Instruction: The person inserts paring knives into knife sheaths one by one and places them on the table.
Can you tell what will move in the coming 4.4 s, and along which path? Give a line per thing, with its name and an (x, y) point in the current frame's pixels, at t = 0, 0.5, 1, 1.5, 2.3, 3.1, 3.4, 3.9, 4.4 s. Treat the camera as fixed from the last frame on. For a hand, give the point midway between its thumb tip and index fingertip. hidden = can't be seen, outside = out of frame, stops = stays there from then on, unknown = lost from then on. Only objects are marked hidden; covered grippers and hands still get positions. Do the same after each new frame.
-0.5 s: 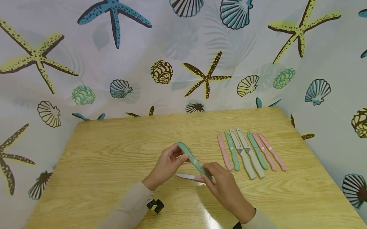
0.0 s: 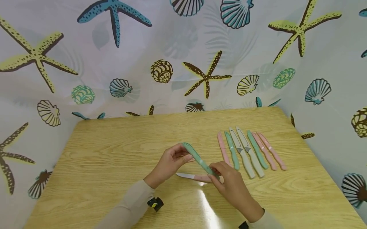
green-handled paring knife: (204, 165) (249, 149) (280, 150) (278, 149) (280, 151) stops
green knife sheath: (192, 151) (241, 135) (271, 138) stops
pink knife sheath: (189, 160) (189, 160) (189, 160) (189, 160) (189, 160) (191, 159) (188, 155) (182, 153) (177, 154)
left hand: (192, 151) (187, 158) (187, 159) (186, 160) (190, 155) (189, 158) (187, 155) (180, 152) (175, 152)
right hand: (208, 171) (251, 156) (281, 155) (279, 154) (236, 159) (210, 172) (200, 172) stops

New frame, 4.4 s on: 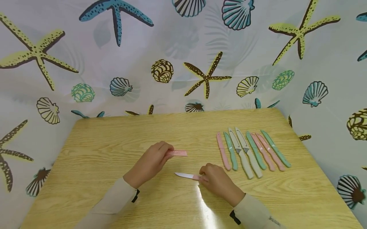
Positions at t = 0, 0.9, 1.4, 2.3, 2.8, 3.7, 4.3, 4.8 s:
pink-handled paring knife: (197, 177) (198, 178) (202, 173) (205, 167) (205, 167) (202, 168) (274, 147) (284, 149)
pink knife sheath: (177, 153) (175, 157) (172, 157) (173, 159) (175, 160) (186, 164) (264, 136) (276, 138)
left hand: (175, 152) (173, 155) (171, 155) (172, 157) (174, 157) (184, 160) (175, 166) (173, 167)
right hand: (200, 174) (202, 177) (207, 174) (210, 168) (209, 166) (209, 167) (273, 150) (285, 154)

